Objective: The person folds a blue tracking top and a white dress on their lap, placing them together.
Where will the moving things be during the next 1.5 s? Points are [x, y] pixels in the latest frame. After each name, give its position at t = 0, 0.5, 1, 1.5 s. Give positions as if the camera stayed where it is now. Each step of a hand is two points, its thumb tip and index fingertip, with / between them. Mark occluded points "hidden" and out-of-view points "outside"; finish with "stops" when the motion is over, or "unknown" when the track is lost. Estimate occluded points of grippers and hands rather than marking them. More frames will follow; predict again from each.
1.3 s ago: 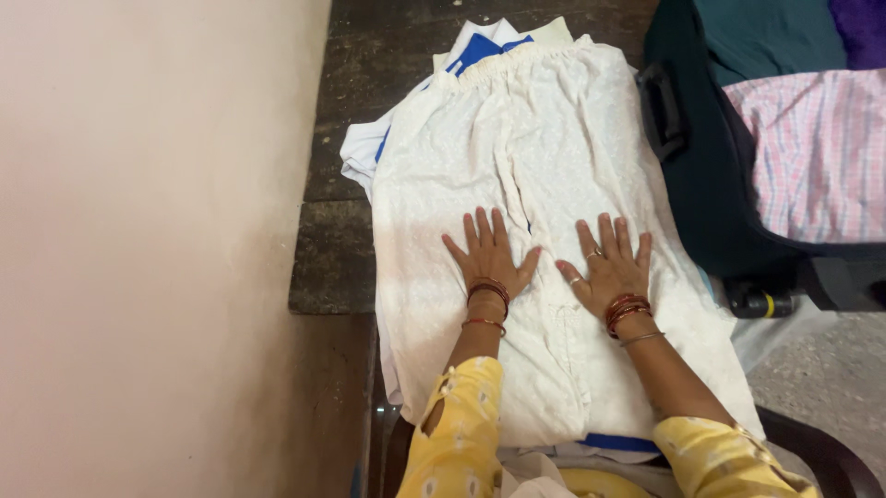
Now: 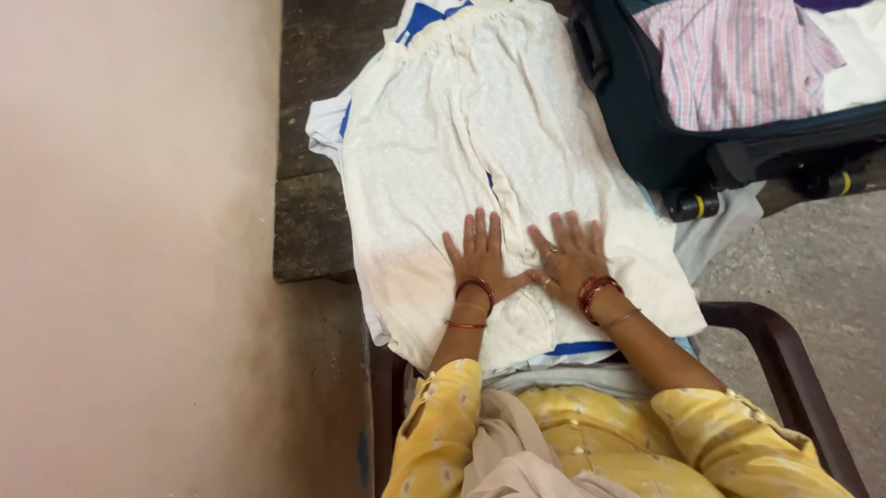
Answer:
left hand: [535, 280]/[492, 214] [511, 286]/[437, 243] [513, 276]/[437, 241] [545, 263]/[509, 203]
right hand: [530, 272]/[537, 226] [559, 293]/[583, 239] [574, 306]/[615, 252] [560, 264]/[583, 211]

